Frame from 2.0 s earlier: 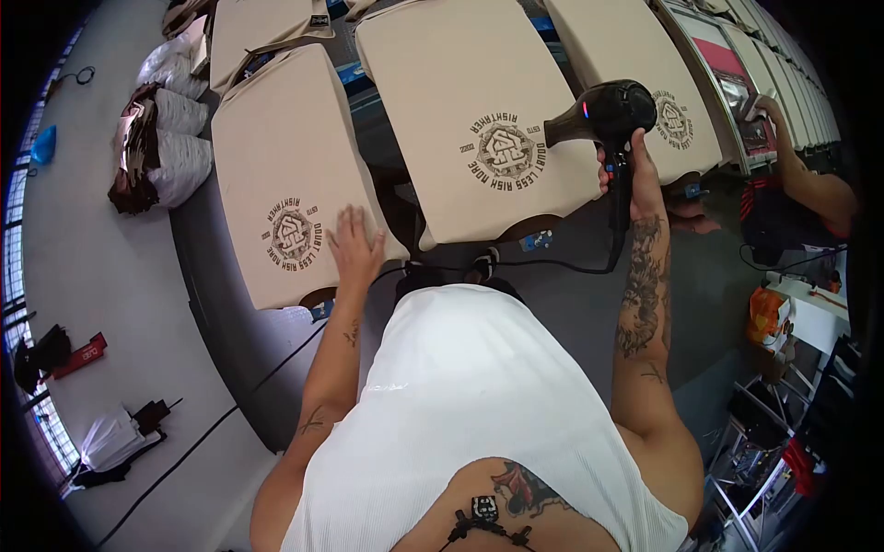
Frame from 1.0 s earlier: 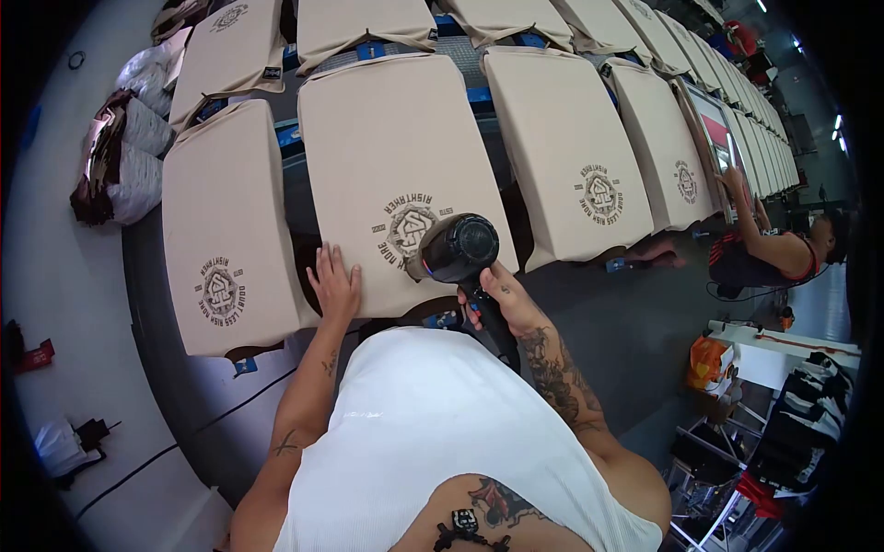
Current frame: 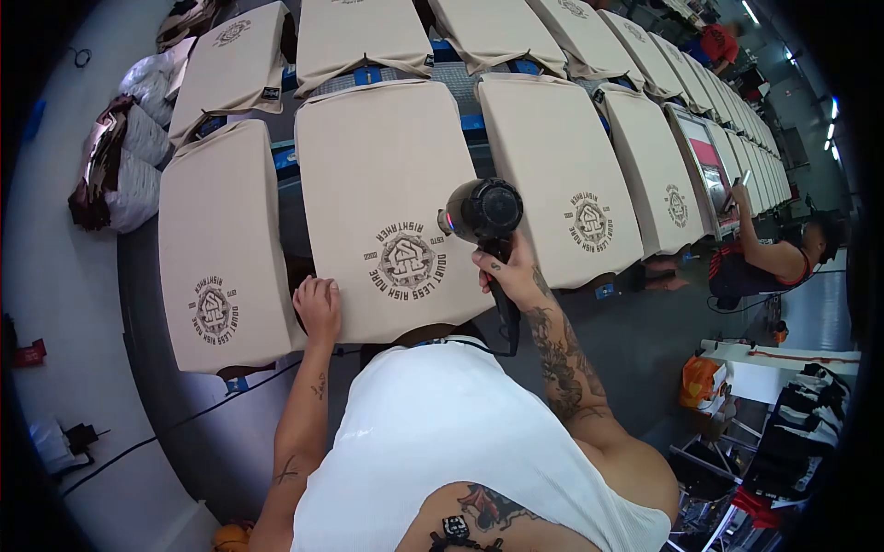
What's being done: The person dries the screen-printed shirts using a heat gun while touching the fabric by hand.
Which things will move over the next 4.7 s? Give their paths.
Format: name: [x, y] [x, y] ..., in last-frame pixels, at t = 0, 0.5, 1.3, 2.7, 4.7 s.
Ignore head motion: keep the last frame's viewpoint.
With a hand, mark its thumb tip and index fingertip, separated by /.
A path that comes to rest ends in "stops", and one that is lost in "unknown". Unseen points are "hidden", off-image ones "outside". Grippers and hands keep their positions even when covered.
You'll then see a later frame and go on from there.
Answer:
black hair dryer (heat gun): [486, 219] [432, 293] [432, 268] [424, 241] [429, 212]
left hand: [334, 287]/[331, 284] [343, 287]/[333, 276] [333, 305]/[322, 290] [356, 310]/[345, 294] [120, 304]/[85, 341]
right hand: [472, 256]/[482, 229] [447, 329]/[440, 280] [433, 296]/[437, 280] [447, 249]/[430, 252] [456, 208]/[432, 234]

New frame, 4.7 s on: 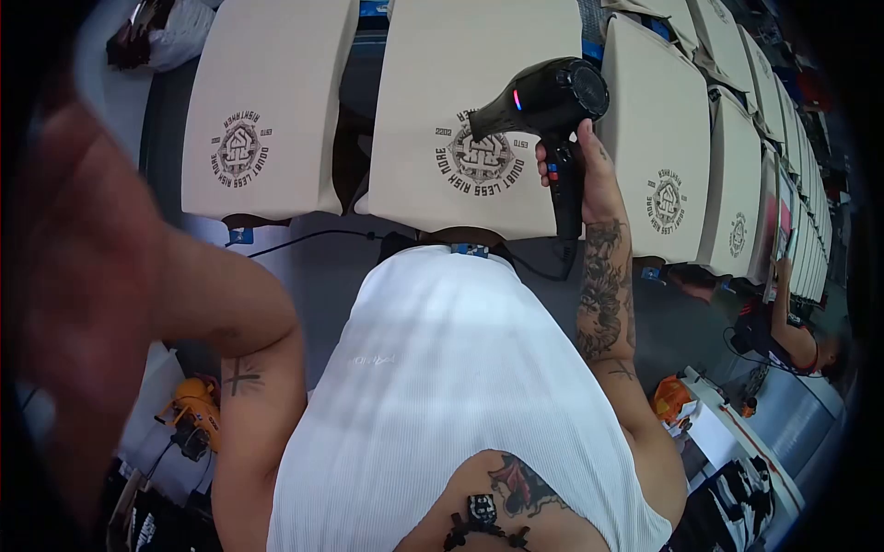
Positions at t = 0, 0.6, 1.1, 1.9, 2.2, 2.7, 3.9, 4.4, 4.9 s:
black hair dryer (heat gun): [554, 108] [587, 138] [594, 130] [517, 142] [598, 180] [708, 258] [727, 260] [746, 250] [741, 220]
right hand: [590, 118]/[545, 132] [620, 151]/[575, 152] [628, 147]/[583, 147] [553, 151]/[513, 164] [627, 202]/[587, 198] [697, 277]/[699, 267] [730, 281]/[727, 246] [746, 270]/[747, 240] [740, 239]/[740, 214]

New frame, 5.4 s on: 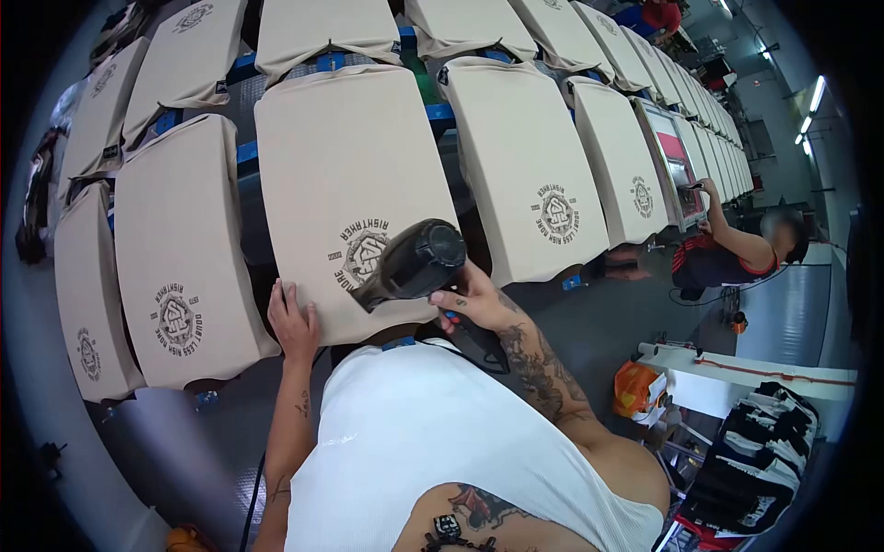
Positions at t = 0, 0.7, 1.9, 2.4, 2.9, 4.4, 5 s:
black hair dryer (heat gun): [421, 266] [396, 291] [405, 208] [429, 268] [557, 241] [615, 204] [644, 201]
left hand: [307, 305]/[290, 285] [308, 316]/[291, 295] [324, 314]/[306, 289] [367, 284]/[349, 258] [408, 234]/[381, 207] [431, 218]/[400, 207] [552, 258]/[540, 236]
right hand: [433, 295]/[433, 263] [412, 316]/[405, 278] [405, 234]/[413, 214] [433, 296]/[437, 275] [559, 261]/[557, 248] [623, 223]/[615, 207] [648, 220]/[645, 197]

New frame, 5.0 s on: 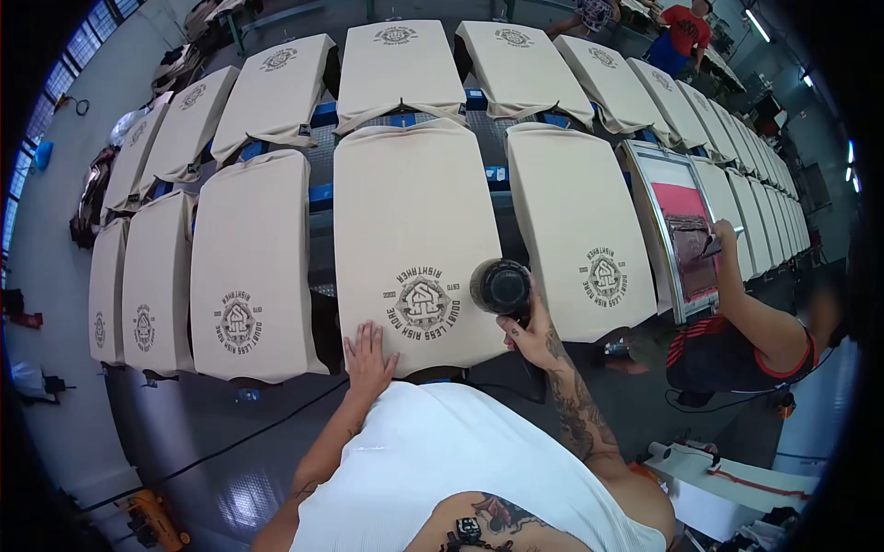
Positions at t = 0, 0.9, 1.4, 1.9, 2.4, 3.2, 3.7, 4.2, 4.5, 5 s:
black hair dryer (heat gun): [503, 293] [445, 279] [517, 319] [495, 245] [457, 315] [504, 260] [414, 268] [471, 304] [402, 276] [479, 289]
left hand: [394, 355]/[377, 328] [374, 338]/[360, 312] [391, 330]/[374, 307] [390, 330]/[374, 305] [382, 328]/[365, 302] [396, 321]/[378, 296] [370, 314]/[358, 290] [386, 322]/[377, 300] [381, 332]/[371, 309] unknown
right hand: [501, 322]/[513, 285] [443, 307]/[456, 275] [527, 345]/[524, 315] [526, 248]/[491, 254] [486, 318]/[457, 308] [539, 260]/[500, 278] [442, 262]/[420, 286] [510, 298]/[478, 328] [429, 271]/[414, 300] [511, 285]/[485, 304]

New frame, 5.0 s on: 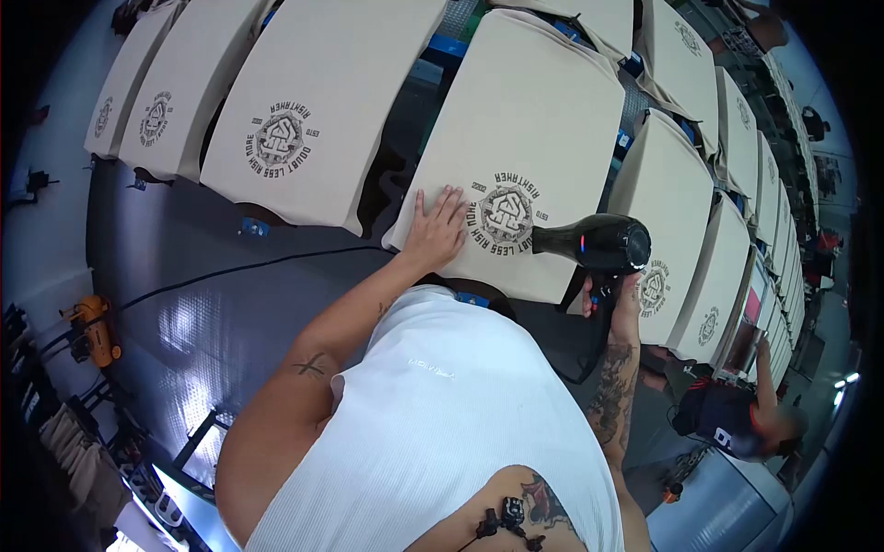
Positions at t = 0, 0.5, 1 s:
black hair dryer (heat gun): [604, 251] [553, 185] [576, 185]
right hand: [642, 272]/[595, 266] [593, 201]/[543, 213] [614, 203]/[563, 209]

